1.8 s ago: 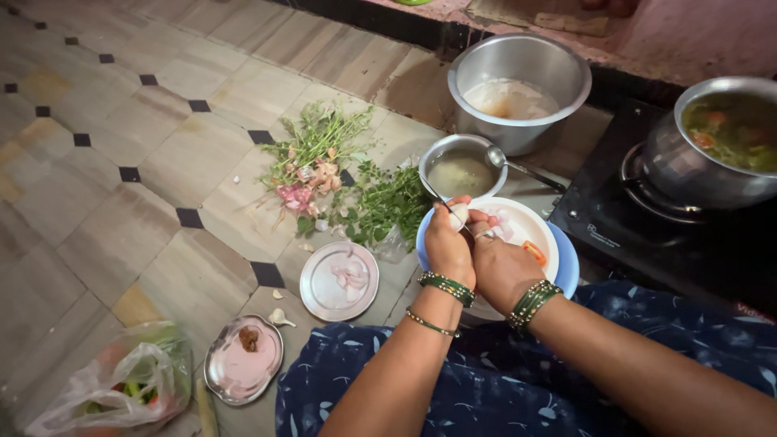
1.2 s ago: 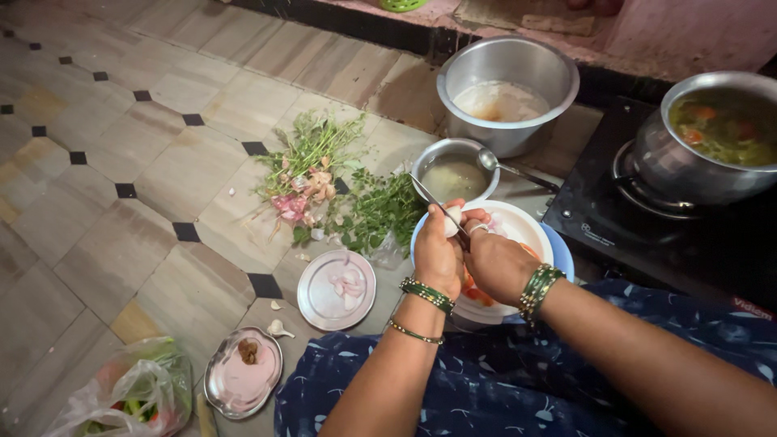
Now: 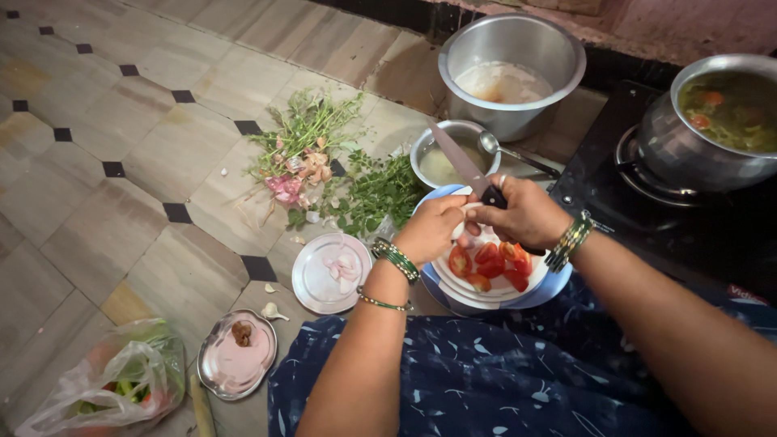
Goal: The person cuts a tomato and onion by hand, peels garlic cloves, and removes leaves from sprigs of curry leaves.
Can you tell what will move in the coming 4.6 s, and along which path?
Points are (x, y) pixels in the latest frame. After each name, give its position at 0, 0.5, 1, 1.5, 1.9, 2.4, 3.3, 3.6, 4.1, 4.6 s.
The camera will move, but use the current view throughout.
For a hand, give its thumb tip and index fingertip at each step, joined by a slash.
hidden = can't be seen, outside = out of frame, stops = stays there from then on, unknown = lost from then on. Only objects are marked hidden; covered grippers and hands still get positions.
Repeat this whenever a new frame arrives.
black-handled knife: (476, 180) (475, 186) (466, 211) (466, 217) (461, 216) (463, 222) (470, 228) (481, 220) (491, 224) (467, 230)
peeled onion piece: (465, 216) (464, 226) (451, 228) (450, 231) (452, 235) (454, 240) (452, 246) (457, 243) (460, 228) (444, 219)
left hand: (464, 211)/(482, 204) (468, 216)/(480, 217) (457, 211)/(471, 207) (457, 215)/(471, 209) (459, 217)/(471, 219) (459, 222)/(464, 226) (458, 227)/(463, 234) (453, 227)/(465, 229) (463, 222)/(461, 215) (438, 213)/(451, 197)
right hand: (472, 213)/(477, 209) (477, 224)/(473, 205) (480, 238)/(486, 225) (482, 239)/(487, 233) (483, 242)/(488, 234) (489, 240)/(480, 216) (480, 249)/(481, 237) (483, 240)/(492, 240) (494, 232)/(489, 242) (475, 257)/(478, 251)

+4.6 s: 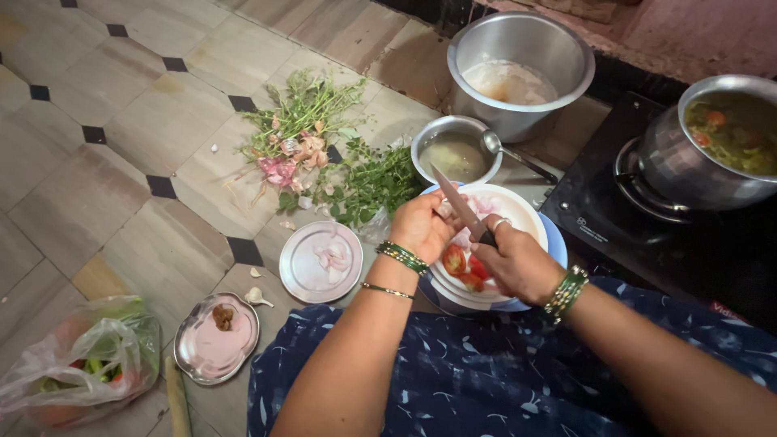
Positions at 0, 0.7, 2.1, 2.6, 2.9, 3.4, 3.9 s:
black-handled knife: (471, 222) (477, 222) (468, 221) (465, 221) (461, 224) (457, 214) (477, 214)
peeled onion piece: (446, 210) (457, 215) (443, 207) (452, 212) (450, 215) (463, 218) (457, 212)
left hand: (440, 203)/(455, 188) (439, 187)/(465, 195) (422, 185)/(455, 191) (429, 185)/(465, 195) (429, 196)/(469, 202) (433, 185)/(482, 209) (434, 189)/(470, 194)
right hand: (477, 251)/(479, 244) (475, 238)/(463, 234) (467, 245)/(475, 229) (467, 251)/(487, 227) (468, 257)/(481, 241) (471, 260)/(480, 241) (487, 247)/(490, 237)

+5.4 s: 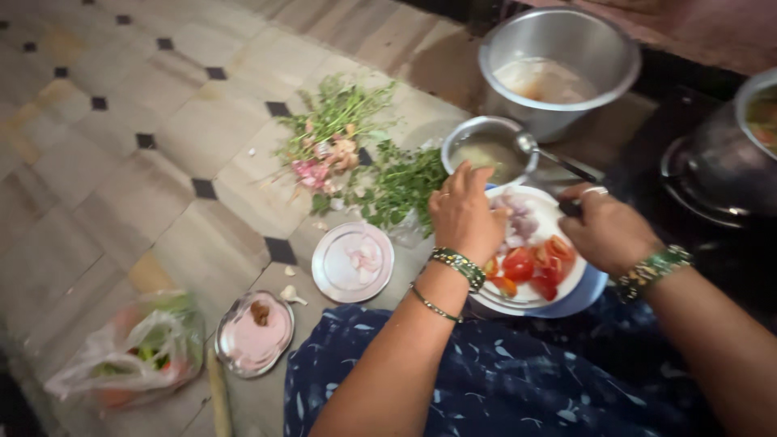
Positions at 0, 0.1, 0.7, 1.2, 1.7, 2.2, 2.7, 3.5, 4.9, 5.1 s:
black-handled knife: (563, 204) (554, 195) (563, 217) (448, 176) (409, 202) (412, 222) stops
garlic clove: (289, 271) (289, 271) (289, 271) (289, 271) (289, 271) (289, 271) (289, 271) (289, 271) (299, 261) (300, 251)
left hand: (506, 208)/(489, 170) (508, 208)/(491, 180) (511, 196)/(526, 180) (524, 195)/(522, 168) (501, 188)/(491, 154) (496, 192)/(479, 152) (491, 194)/(463, 149) (341, 318)/(352, 300) (292, 263)/(296, 260) (297, 253)/(294, 250)
right hand: (563, 221)/(570, 197) (560, 223)/(572, 200) (550, 235)/(569, 208) (431, 172)/(436, 164) (396, 223)/(417, 207) (392, 264)/(403, 245) (382, 260)/(376, 256) (440, 350)/(432, 310) (439, 315)/(424, 295) (437, 316)/(425, 295)

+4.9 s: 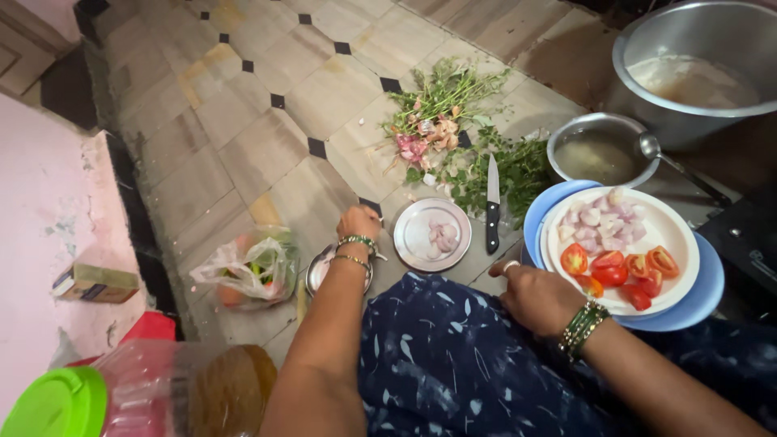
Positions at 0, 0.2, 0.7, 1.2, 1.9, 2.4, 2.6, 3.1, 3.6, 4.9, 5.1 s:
garlic bulb with stem: (369, 254) (369, 254) (369, 254) (379, 253) (458, 167) (521, 133) (511, 131) (491, 133) (482, 133) (466, 137) (425, 149)
garlic clove: (380, 218) (384, 208) (490, 255) (488, 262) (486, 271) stops
left hand: (374, 219)/(377, 217) (381, 209)/(379, 206) (485, 243)/(483, 242) (379, 243)/(366, 237) (456, 173)/(455, 158) (501, 136)/(509, 140) (494, 135)/(503, 135) (485, 135)/(488, 129) (485, 144)/(483, 126) (467, 146)/(468, 137) (436, 158)/(426, 154)
right hand: (507, 290)/(495, 269) (505, 289)/(496, 268) (494, 258)/(505, 233) (498, 286)/(495, 281) (487, 257)/(492, 234) (524, 144)/(527, 123) (517, 141)/(518, 123) (495, 145)/(497, 129) (495, 135)/(494, 128) (495, 135)/(495, 134) (498, 145)/(504, 132)

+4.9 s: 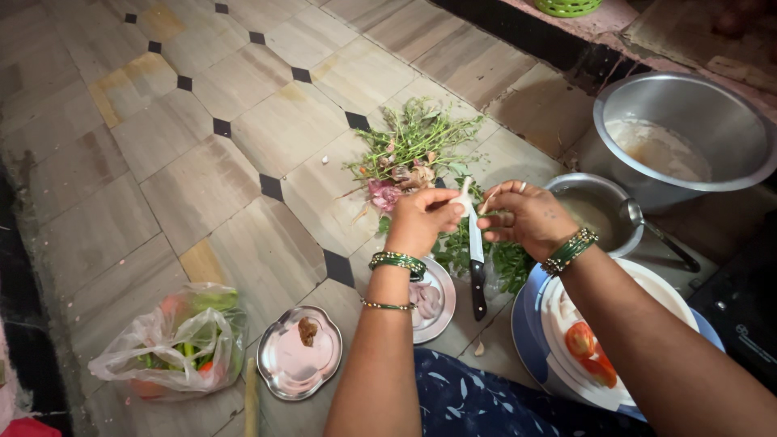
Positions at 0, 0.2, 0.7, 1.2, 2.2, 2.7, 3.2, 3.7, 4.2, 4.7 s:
garlic bulb with stem: (461, 202) (409, 206) (390, 235) (374, 261) stops
garlic clove: (482, 212) (491, 217) (480, 226) (464, 207) (454, 203) (471, 196) (463, 195) stops
left hand: (460, 208)/(459, 197) (419, 213)/(408, 207) (369, 235)/(354, 236) (457, 205)/(457, 211) (447, 193)/(447, 208) (433, 197)/(431, 198) (457, 193)/(455, 194) (458, 193)/(454, 199) (452, 187)/(454, 199) (451, 193)/(447, 193)
right hand: (492, 200)/(492, 198) (494, 209)/(499, 194) (478, 226)/(476, 221) (467, 213)/(466, 205) (459, 204)/(457, 195) (475, 191)/(474, 185) (467, 197)/(469, 194) (464, 199)/(463, 196) (466, 182)/(467, 182) (469, 190)/(470, 184)

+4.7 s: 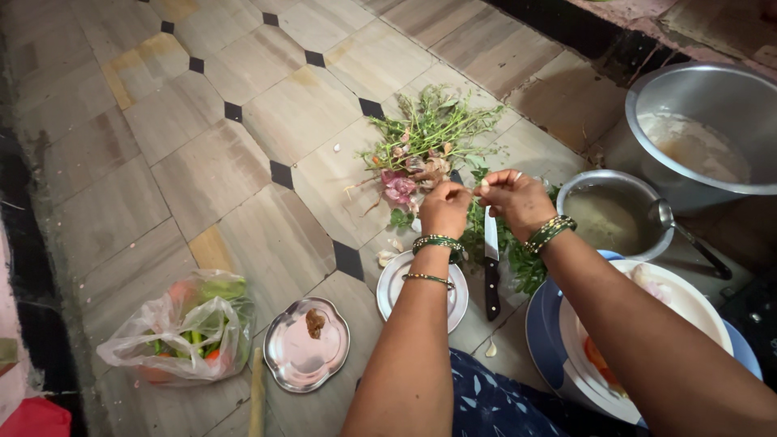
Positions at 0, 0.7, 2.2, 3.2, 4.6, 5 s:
garlic clove: (480, 189) (480, 193) (477, 191) (487, 191) (492, 179) (487, 187)
left hand: (466, 190)/(461, 190) (474, 191)/(471, 196) (474, 191)/(470, 196) (475, 188)/(472, 186) (476, 188)/(474, 181) (482, 188)/(479, 187)
right hand: (485, 188)/(487, 181) (480, 197)/(480, 192) (480, 196)/(480, 185) (489, 189)/(486, 182) (499, 175)/(501, 175) (496, 183)/(496, 181)

